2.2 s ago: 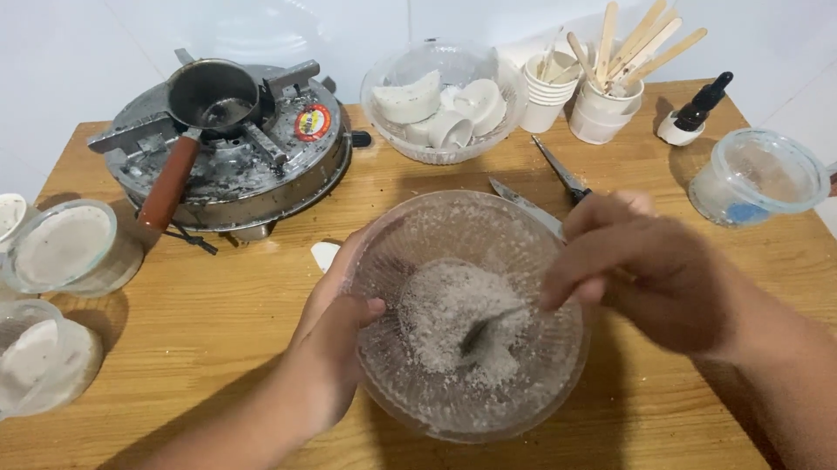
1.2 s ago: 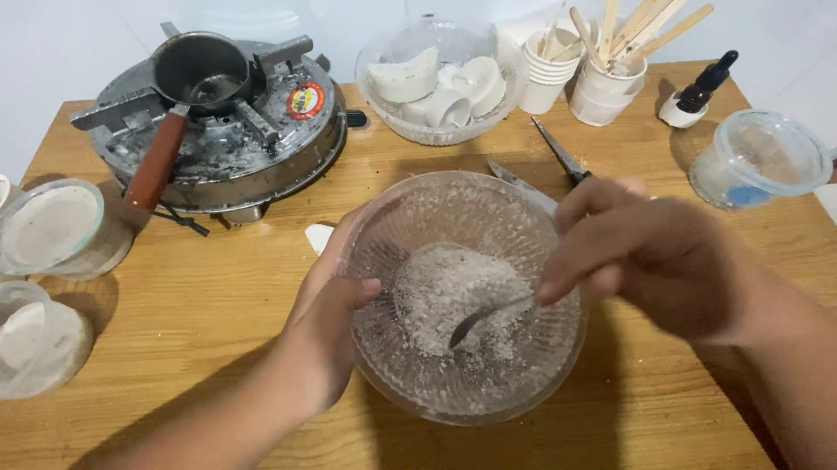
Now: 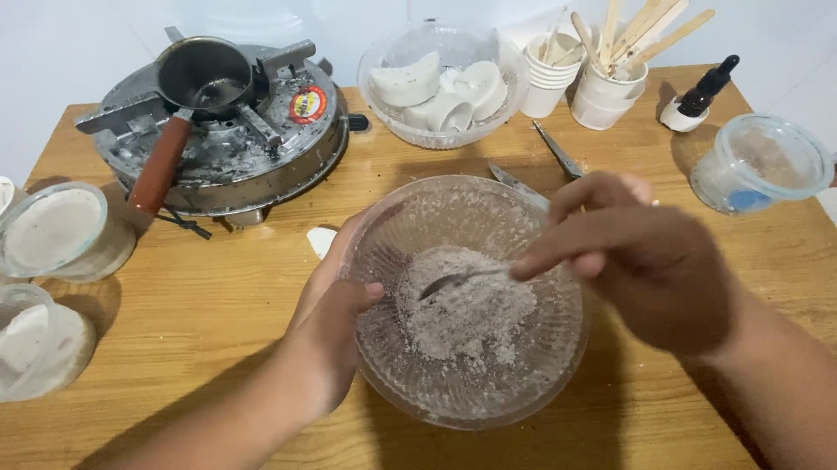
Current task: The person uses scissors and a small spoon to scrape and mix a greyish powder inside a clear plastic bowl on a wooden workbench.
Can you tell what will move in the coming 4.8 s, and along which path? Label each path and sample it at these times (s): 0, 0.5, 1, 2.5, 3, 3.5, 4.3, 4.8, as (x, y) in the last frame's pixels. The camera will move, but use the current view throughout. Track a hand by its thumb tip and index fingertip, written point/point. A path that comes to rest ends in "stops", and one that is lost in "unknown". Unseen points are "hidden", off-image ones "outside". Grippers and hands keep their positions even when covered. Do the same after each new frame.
small metal spoon: (513, 269) (529, 246) (567, 253) (503, 302) (472, 315) (476, 284) (493, 311) (508, 260)
left hand: (372, 299)/(403, 200) (367, 297)/(398, 202) (371, 297)/(402, 203) (375, 293)/(408, 205) (376, 249)/(429, 199) (385, 245)/(438, 203) (384, 247)/(437, 211) (387, 264)/(424, 216)
right hand: (566, 260)/(532, 262) (575, 233)/(540, 245) (602, 234)/(571, 271) (559, 302)/(506, 312) (530, 328)/(469, 319) (548, 310)/(487, 293) (540, 342)/(489, 330) (543, 261)/(508, 273)

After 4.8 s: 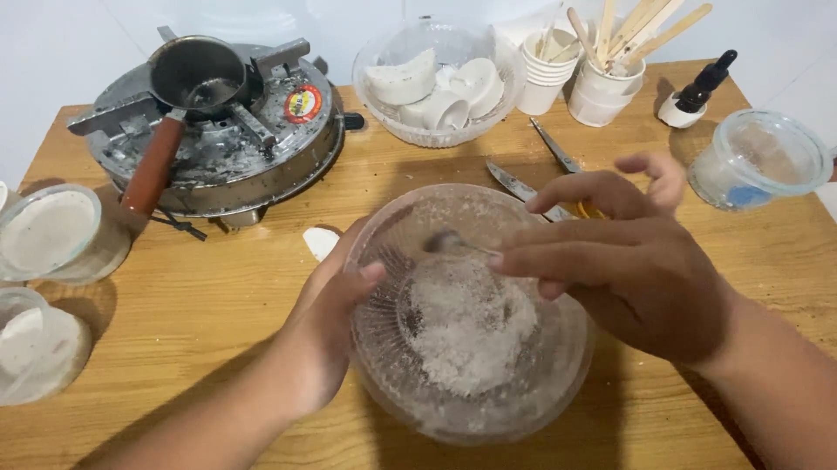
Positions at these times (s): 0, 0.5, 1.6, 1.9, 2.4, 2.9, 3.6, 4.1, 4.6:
small metal spoon: (505, 258) (513, 237) (538, 243) (566, 260) (565, 307) (562, 296) (530, 310) (527, 348) (544, 297)
left hand: (382, 263)/(420, 214) (382, 274)/(414, 207) (380, 277)/(413, 211) (380, 280)/(411, 205) (373, 289)/(405, 206) (366, 326)/(405, 209) (377, 312)/(427, 212) (369, 315)/(412, 210) (372, 308)/(406, 213)
right hand: (540, 259)/(505, 272) (546, 255)/(512, 257) (553, 249)/(531, 255) (566, 269)/(565, 290) (574, 291)/(576, 331) (594, 256)/(591, 311) (542, 296)/(526, 321) (545, 321)/(532, 346) (577, 264)/(554, 291)

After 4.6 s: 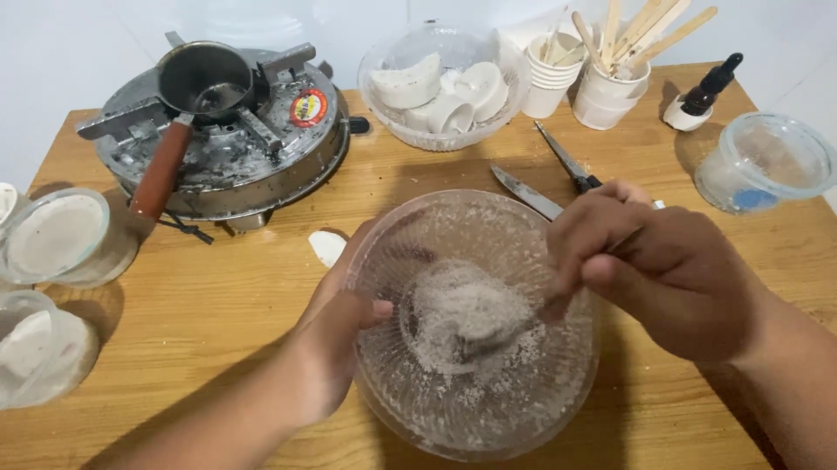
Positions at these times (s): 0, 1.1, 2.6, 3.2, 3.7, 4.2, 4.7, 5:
small metal spoon: (549, 302) (532, 300) (495, 372) (497, 360) (486, 362) (544, 298) (549, 289) (558, 285)
left hand: (377, 312)/(410, 217) (389, 311)/(419, 220) (390, 311)/(432, 216) (389, 306)/(429, 216) (390, 308)/(425, 218) (391, 302)/(424, 218) (391, 299)/(429, 214) (384, 308)/(423, 217)
right hand: (583, 269)/(559, 295) (552, 283)/(529, 300) (520, 366)/(503, 387) (513, 355)/(489, 368) (502, 359)/(486, 380) (558, 282)/(545, 310) (566, 272)/(553, 293) (586, 257)/(565, 273)

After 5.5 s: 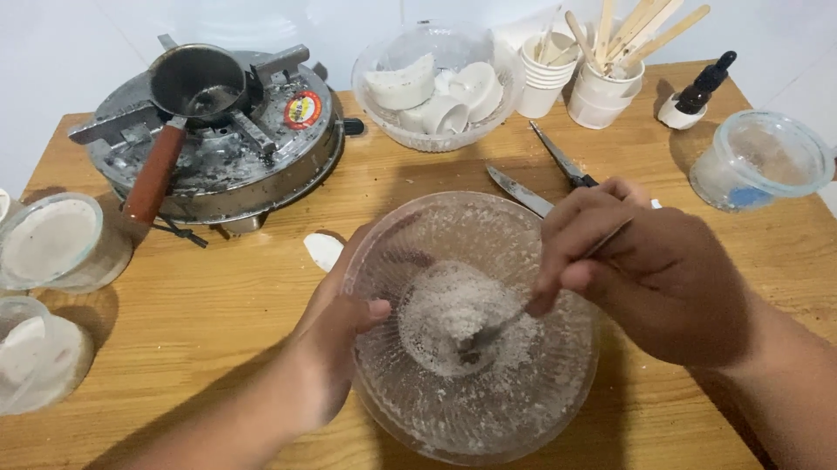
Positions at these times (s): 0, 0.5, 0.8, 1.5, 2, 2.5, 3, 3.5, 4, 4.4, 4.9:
small metal spoon: (545, 290) (549, 288) (543, 313) (530, 281) (483, 323) (497, 317) (530, 361) (508, 297) (539, 304) (513, 303) (554, 309)
left hand: (389, 311)/(415, 221) (379, 314)/(424, 213) (384, 306)/(413, 219) (386, 291)/(428, 215) (386, 284)/(420, 218) (392, 284)/(437, 222) (390, 290)/(424, 221) (387, 290)/(429, 222) (383, 305)/(418, 218) (390, 306)/(423, 221) (386, 298)/(416, 213)
right hand: (557, 272)/(546, 291) (563, 268)/(543, 293) (549, 300)/(545, 322) (548, 278)/(553, 269) (489, 346)/(463, 332) (514, 328)/(480, 325) (530, 383)/(518, 396) (533, 314)/(486, 306) (528, 317)/(520, 315) (523, 323)/(492, 317) (535, 321)/(533, 327)

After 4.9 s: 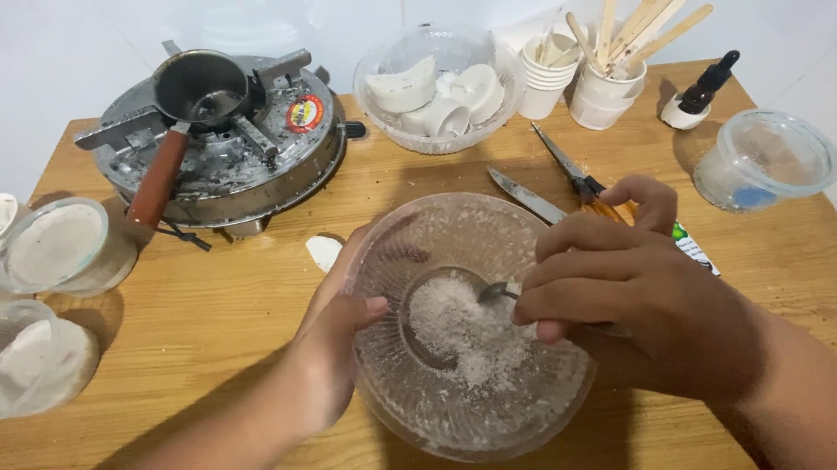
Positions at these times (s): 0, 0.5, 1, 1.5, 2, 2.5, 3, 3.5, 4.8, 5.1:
clear ribbed plastic bowl with grey powder: (471, 325) (471, 321) (495, 281) (473, 290) (477, 296) (475, 300) (463, 304) (458, 284) (469, 291) (462, 279)
small metal spoon: (552, 311) (543, 302) (606, 203) (542, 236) (531, 254) (533, 234) (528, 247) (540, 235) (511, 269) (524, 282)
left hand: (384, 301)/(415, 216) (385, 306)/(415, 215) (384, 284)/(402, 254) (400, 345)/(405, 192) (393, 277)/(400, 208) (407, 297)/(402, 210) (389, 349)/(382, 189) (387, 350)/(387, 193) (392, 339)/(396, 197) (386, 332)/(385, 195)
right hand: (534, 323)/(532, 329) (524, 311)/(527, 317) (628, 179)/(567, 216) (545, 248)/(524, 230) (535, 266)/(512, 255) (553, 249)/(524, 231) (545, 263)/(530, 259) (551, 267)/(531, 248) (524, 288)/(500, 279) (524, 295)/(517, 296)

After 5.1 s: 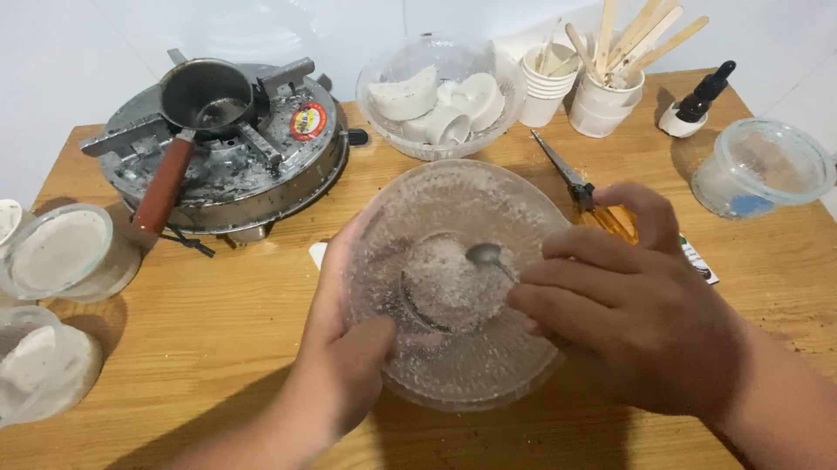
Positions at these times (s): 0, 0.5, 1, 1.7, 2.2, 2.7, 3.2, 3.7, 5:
clear ribbed plastic bowl with grey powder: (464, 285) (456, 281) (459, 282) (461, 286) (470, 291) (472, 297) stops
small metal spoon: (526, 289) (536, 281) (542, 296) (523, 284) (507, 274) (506, 276) (516, 256) (509, 287) (535, 287)
left hand: (389, 337)/(389, 202) (383, 332)/(381, 200) (381, 331)/(380, 201) (409, 337)/(389, 208) (397, 337)/(398, 210) (393, 343)/(399, 208) (397, 337)/(401, 207) (392, 344)/(396, 217) (387, 293)/(393, 213)
right hand: (526, 301)/(519, 302) (546, 301)/(533, 295) (555, 311)/(544, 316) (522, 297)/(512, 286) (510, 291)/(490, 276) (517, 292)/(487, 280) (544, 269)/(506, 262) (521, 301)/(488, 298) (547, 308)/(510, 308)

